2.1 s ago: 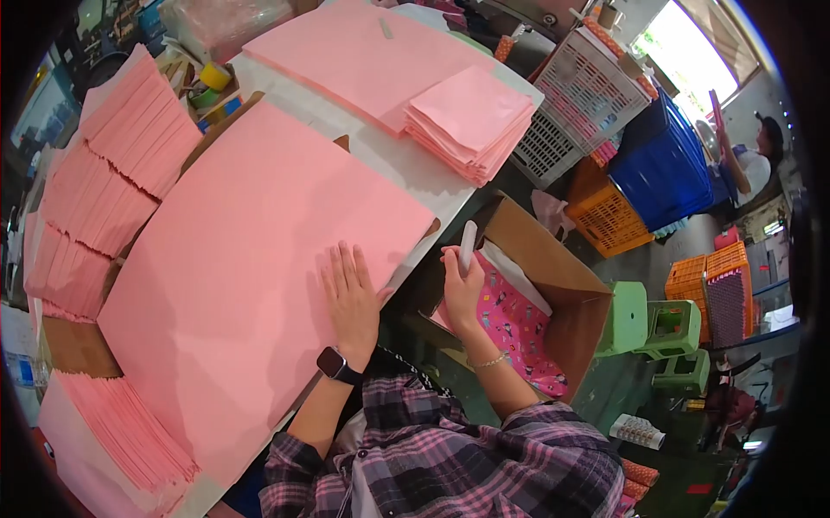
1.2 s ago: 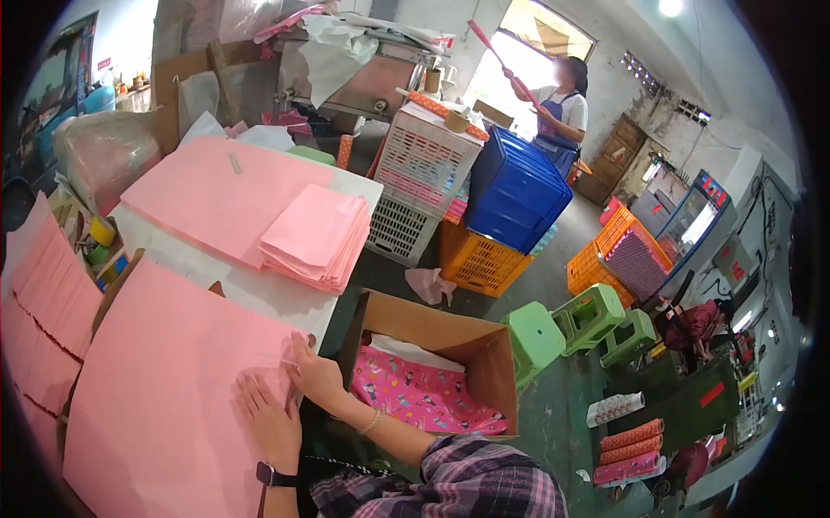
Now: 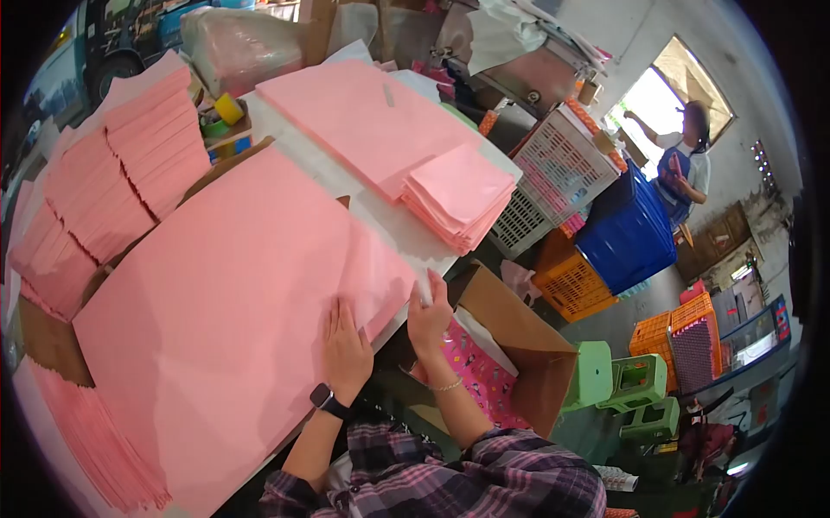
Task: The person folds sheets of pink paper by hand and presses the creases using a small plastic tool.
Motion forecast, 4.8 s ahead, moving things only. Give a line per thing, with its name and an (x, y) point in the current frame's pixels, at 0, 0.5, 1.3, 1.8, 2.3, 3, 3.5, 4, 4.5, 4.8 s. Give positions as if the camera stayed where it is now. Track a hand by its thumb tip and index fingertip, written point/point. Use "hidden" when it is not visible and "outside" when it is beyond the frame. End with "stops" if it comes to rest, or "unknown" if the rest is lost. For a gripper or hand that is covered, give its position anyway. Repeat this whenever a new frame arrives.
small white plastic creasing tool: (425, 286) (434, 286) (419, 302) (401, 273) (241, 403) (205, 487) (196, 495) (195, 495) (210, 487) (170, 338)
pink paper sheet: (233, 317) (233, 316) (238, 320) (206, 333) (174, 339) (153, 392) (158, 387) (160, 388) (151, 386) (149, 378)
left hand: (361, 330)/(343, 296) (351, 321)/(339, 296) (369, 325)/(358, 297) (371, 334)/(359, 302) (174, 451)/(142, 431) (151, 448)/(130, 430) (152, 448)/(136, 427) (152, 447)/(137, 429) (150, 436)/(132, 424) (157, 432)/(132, 422)
right hand: (409, 289)/(431, 265) (402, 292)/(414, 271) (421, 282)/(398, 292) (388, 284)/(401, 287) (238, 391)/(236, 381) (211, 483)/(202, 477) (206, 491)/(197, 485) (208, 493)/(198, 486) (215, 494)/(208, 475) (174, 334)/(175, 334)

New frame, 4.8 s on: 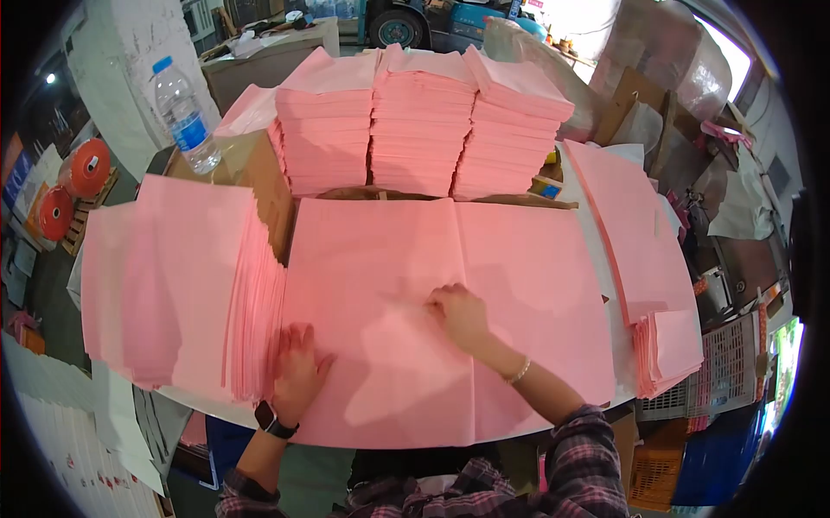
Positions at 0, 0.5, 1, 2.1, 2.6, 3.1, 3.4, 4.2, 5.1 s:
small white plastic creasing tool: (425, 304) (466, 248) (531, 412) outside outside (489, 411) (481, 415) (551, 334) (544, 355)
pink paper sheet: (379, 319) (383, 314) (387, 333) (389, 337) (389, 336) (389, 348) (389, 343) (441, 337) (443, 324)
left hand: (330, 356)/(309, 328) (329, 357)/(309, 325) (324, 348)/(310, 328) (325, 344)/(309, 325) (323, 344)/(309, 324) (324, 345)/(308, 330) (338, 366)/(334, 338) (343, 351)/(350, 343) (340, 339)/(336, 326)
right hand: (433, 305)/(432, 305) (468, 243)/(469, 243) (534, 412)/(531, 413) outside/(670, 499) outside (498, 395)/(485, 388) (493, 401)/(475, 398) (539, 320)/(529, 335) (521, 371)/(520, 375)

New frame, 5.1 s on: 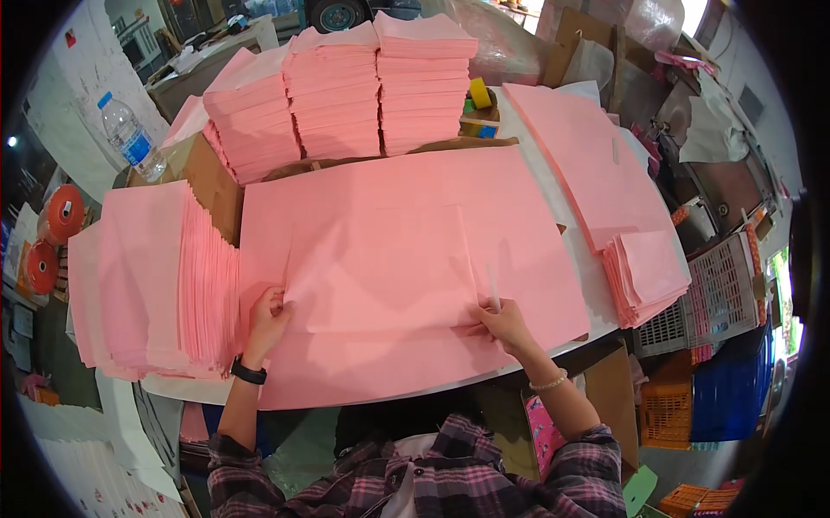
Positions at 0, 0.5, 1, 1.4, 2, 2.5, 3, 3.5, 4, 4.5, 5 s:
small white plastic creasing tool: (494, 289) (492, 291) (491, 290) (481, 313) (463, 333) (325, 339) (310, 361) (357, 409) (404, 346) (375, 336) (301, 435)
left hand: (293, 304)/(288, 293) (294, 300)/(283, 288) (370, 308)/(365, 290) (388, 324)/(378, 301) (390, 293)/(365, 310) (401, 285)/(366, 307) (400, 284)/(362, 308) (394, 281)/(357, 306) (395, 282)/(359, 308) (401, 285)/(365, 309) (397, 310)/(379, 312)
right hand: (472, 308)/(474, 314) (470, 311)/(470, 319) (469, 312)/(470, 319) (469, 316)/(473, 315) (457, 339)/(459, 339) (316, 354)/(316, 348) (311, 379)/(313, 372) (377, 424)/(367, 403) (409, 371)/(417, 361) (377, 355)/(377, 346) (324, 433)/(314, 424)

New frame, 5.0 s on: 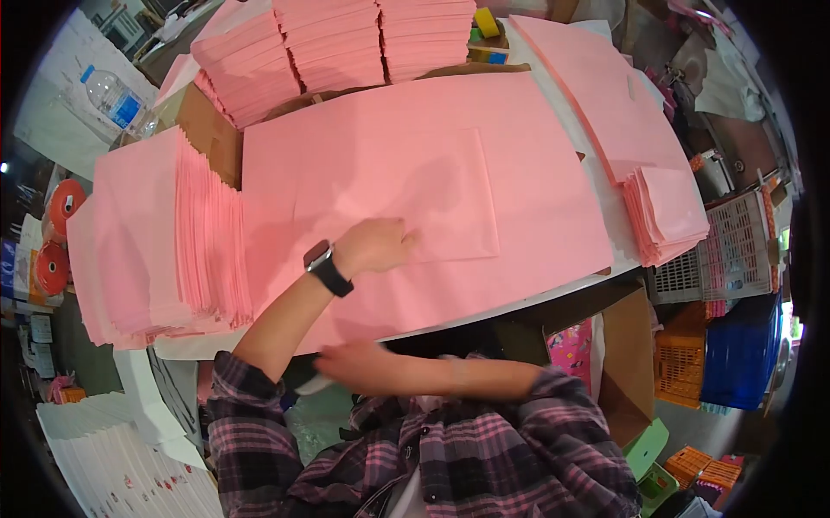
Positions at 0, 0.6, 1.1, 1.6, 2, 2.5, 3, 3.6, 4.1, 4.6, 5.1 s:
small white plastic creasing tool: (315, 382) (485, 247) (505, 230) (500, 192) (501, 194) (499, 194) (496, 194) (500, 200) (382, 264) (549, 209) (421, 313)
pink paper sheet: (396, 198) (394, 219) (431, 254) (411, 212) (413, 212) (413, 214) (419, 210) (412, 212) (418, 217) (422, 218) (391, 256)
left hand: (412, 237)/(393, 241) (427, 275)/(399, 227) (394, 310)/(399, 291) (370, 251)/(376, 260) (369, 262)/(346, 236) (368, 263)/(341, 210) unknown
right hand: (339, 377)/(329, 368) (493, 266)/(490, 261) (476, 245)/(470, 252) (484, 208)/(489, 212) (486, 215)/(492, 218) (486, 216)/(492, 218) (486, 218)/(492, 217) (483, 217)/(488, 220) (391, 276)/(391, 270) (551, 223)/(556, 216) (422, 321)/(416, 298)

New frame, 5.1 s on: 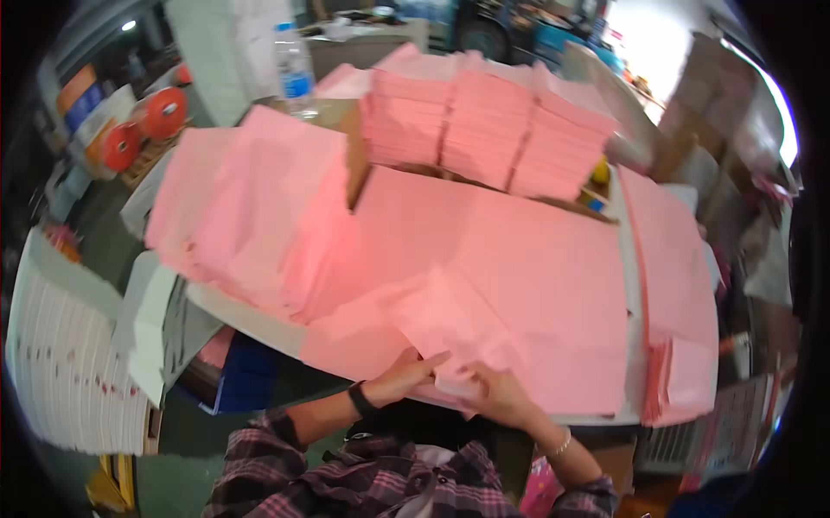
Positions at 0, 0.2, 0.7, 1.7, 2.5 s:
small white plastic creasing tool: (462, 387) (481, 360) (478, 365) (527, 405) (605, 435)
pink paper sheet: (454, 334) (425, 340) (275, 182) (298, 206) (298, 206)
left hand: (438, 348)/(448, 358) (406, 345)/(402, 333) (233, 176)/(223, 148) (340, 237)/(331, 200) (558, 412)/(576, 380)
right hand: (459, 393)/(463, 374) (459, 374)/(463, 365) (465, 373)/(466, 369) (521, 406)/(524, 399) (595, 433)/(590, 429)

